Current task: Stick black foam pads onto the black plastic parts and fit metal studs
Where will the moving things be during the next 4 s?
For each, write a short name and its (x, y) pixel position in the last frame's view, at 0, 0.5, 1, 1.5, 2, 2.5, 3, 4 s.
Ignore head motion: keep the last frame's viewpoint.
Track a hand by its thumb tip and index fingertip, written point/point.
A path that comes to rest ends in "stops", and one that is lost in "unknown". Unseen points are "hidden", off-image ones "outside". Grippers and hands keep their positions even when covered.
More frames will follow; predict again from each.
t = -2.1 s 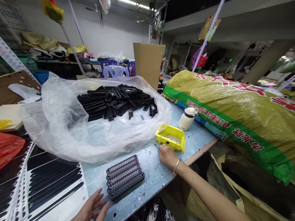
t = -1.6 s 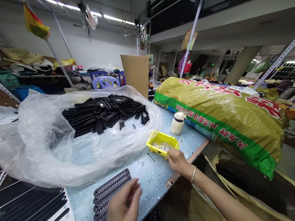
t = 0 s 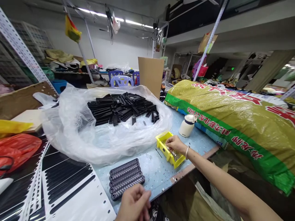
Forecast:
pinch of small metal studs: (168, 145) (150, 155) (125, 176) (127, 174) stops
left hand: (151, 187)/(146, 198) (92, 214)/outside (95, 209)/(96, 207) (113, 176)/(119, 173) (119, 173)/(124, 170) (119, 173)/(124, 171) (119, 173)/(124, 169) (121, 171)/(125, 173)
right hand: (166, 146)/(166, 146) (147, 155)/(150, 153) (125, 175)/(122, 176) (135, 163)/(133, 166) (131, 167)/(132, 165) (134, 162)/(133, 165) (135, 161)/(137, 161) (134, 162)/(137, 162)

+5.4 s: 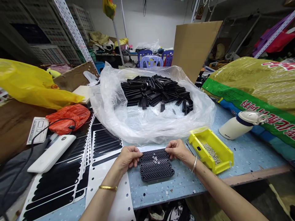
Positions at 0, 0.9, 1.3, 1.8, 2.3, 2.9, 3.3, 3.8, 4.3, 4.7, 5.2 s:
left hand: (144, 152)/(140, 154) (144, 152)/(140, 154) (144, 152)/(141, 154) (143, 152)/(139, 155) (143, 152)/(140, 155) (143, 152)/(142, 154) (142, 155)/(141, 160) stops
right hand: (165, 149)/(167, 150) (165, 149)/(167, 151) (165, 149)/(167, 151) (165, 149)/(167, 151) (165, 149)/(167, 150) (164, 147)/(163, 146) (156, 154)/(152, 155) (168, 152)/(165, 153) (169, 153)/(165, 151) (167, 153)/(168, 156) (166, 154)/(169, 154)

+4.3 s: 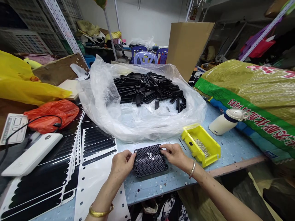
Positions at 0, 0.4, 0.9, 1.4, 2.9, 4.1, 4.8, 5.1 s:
right hand: (163, 150)/(159, 148) (161, 149)/(162, 153) (160, 150)/(163, 151) (159, 150)/(163, 152) stops

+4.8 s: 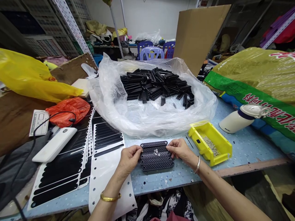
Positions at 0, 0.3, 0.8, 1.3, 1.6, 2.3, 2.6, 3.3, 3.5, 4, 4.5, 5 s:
left hand: (142, 150)/(143, 153) (143, 151)/(143, 151) (144, 150)/(143, 151) (144, 149)/(141, 150) (144, 149)/(141, 152) (149, 150)/(154, 149) (153, 152)/(155, 154) (151, 154)/(153, 157) (147, 155)/(150, 159) (141, 157)/(141, 157) (141, 156)/(141, 160) (141, 157)/(142, 160)
right hand: (165, 147)/(169, 149) (165, 146)/(169, 150) (165, 147)/(169, 149) (165, 147)/(168, 149) (165, 147)/(168, 149) (165, 147)/(162, 148) (160, 152)/(157, 153) (164, 151)/(163, 154) (167, 154)/(165, 155) (168, 152)/(169, 156) stops

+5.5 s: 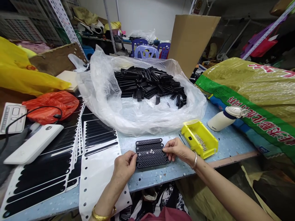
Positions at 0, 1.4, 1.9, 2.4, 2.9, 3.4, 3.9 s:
left hand: (137, 154)/(138, 159) (139, 153)/(137, 158) (141, 152)/(136, 155) (141, 152)/(135, 155) (141, 151)/(136, 155) (142, 152)/(137, 153) (141, 152)/(137, 153)

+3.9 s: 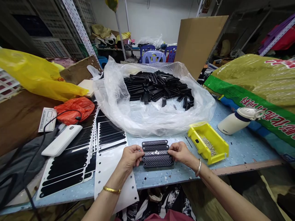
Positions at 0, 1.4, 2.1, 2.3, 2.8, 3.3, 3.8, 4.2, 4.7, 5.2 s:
left hand: (147, 152)/(143, 152) (152, 153)/(155, 155) (142, 159)/(144, 160) (146, 159)/(148, 161) (146, 160)/(147, 159) (144, 161)/(144, 161) (144, 161)/(144, 161) (144, 160)/(144, 161) stops
right hand: (167, 152)/(170, 154) (161, 153)/(159, 154) (171, 156)/(168, 157) (168, 158)/(165, 157) (171, 156)/(169, 157) (167, 155)/(171, 159) (168, 156)/(172, 157) (169, 157)/(172, 156) (169, 156)/(172, 156) (166, 157)/(172, 156)

